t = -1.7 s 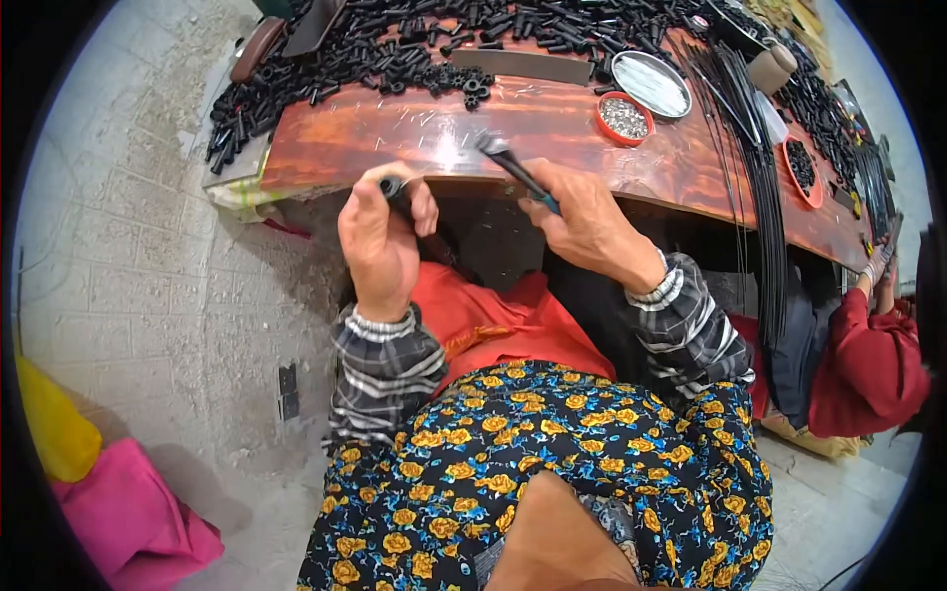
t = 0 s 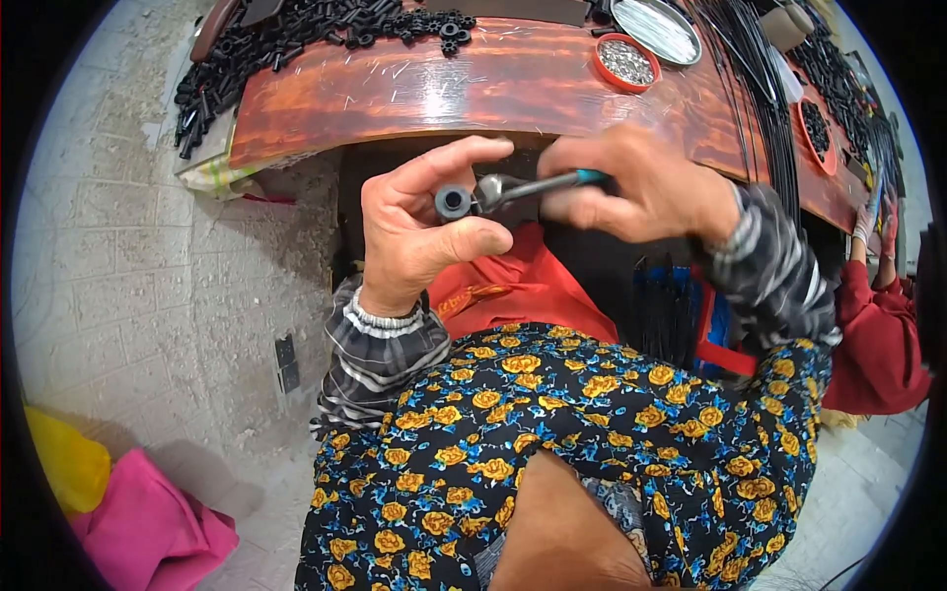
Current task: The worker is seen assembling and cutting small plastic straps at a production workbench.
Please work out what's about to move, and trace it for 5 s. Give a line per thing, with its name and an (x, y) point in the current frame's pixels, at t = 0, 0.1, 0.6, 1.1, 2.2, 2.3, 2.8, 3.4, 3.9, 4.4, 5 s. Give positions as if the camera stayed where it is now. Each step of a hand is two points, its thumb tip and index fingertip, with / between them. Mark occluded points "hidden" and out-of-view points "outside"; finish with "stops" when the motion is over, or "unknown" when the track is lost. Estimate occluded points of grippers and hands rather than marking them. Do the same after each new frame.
teal-handled cutting pliers: (545, 185) (565, 225) (549, 189) (518, 152) (503, 148) (498, 151) (638, 36) (604, 33) (652, 14) (638, 61) (638, 63)
black rod with tubular plastic end: (454, 204) (464, 207) (461, 182) (427, 155) (419, 156) (419, 153) (432, 141) (470, 125) (473, 124) (520, 137) (512, 134)
left hand: (505, 226)/(492, 156) (508, 239)/(503, 167) (521, 224)/(518, 149) (363, 91)/(481, 126) (361, 96)/(463, 124) (357, 95)/(462, 120) (353, 94)/(442, 98) (426, 108)/(490, 104) (438, 98)/(491, 80) (496, 99)/(529, 66) (488, 95)/(517, 63)
right hand: (592, 202)/(553, 181) (586, 284)/(555, 276) (593, 233)/(582, 203) (558, 179)/(530, 121) (525, 154)/(547, 148) (513, 172)/(534, 164) (638, 74)/(647, 64) (631, 57)/(628, 53) (623, 51)/(620, 42) (572, 89)/(566, 58) (556, 93)/(562, 67)

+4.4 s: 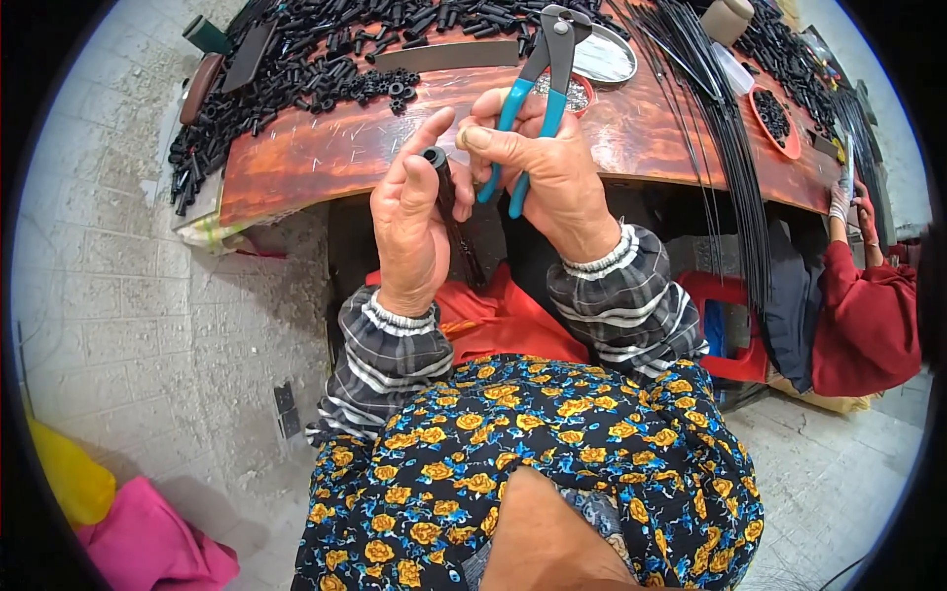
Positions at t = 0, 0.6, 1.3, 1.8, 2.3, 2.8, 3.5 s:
teal-handled cutting pliers: (540, 92) (536, 94) (531, 99) (523, 104) (492, 92) (494, 101) (440, 223)
black rod with tubular plastic end: (444, 183) (438, 182) (433, 186) (405, 175) (389, 188) (371, 185) (368, 165)
small silver metal fastener: (462, 134) (442, 145) (439, 150) (441, 147) hidden hidden hidden
left hand: (409, 155)/(451, 116) (404, 153)/(442, 115) (407, 167)/(440, 123) (445, 164)/(428, 123) (442, 176)/(437, 157) (417, 164)/(415, 161) (397, 155)/(404, 155)
right hand: (480, 133)/(477, 104) (462, 140)/(469, 114) (463, 140)/(464, 115) (468, 138)/(460, 117) (447, 161)/(450, 141) (429, 153)/(439, 137) (441, 170)/(411, 153)

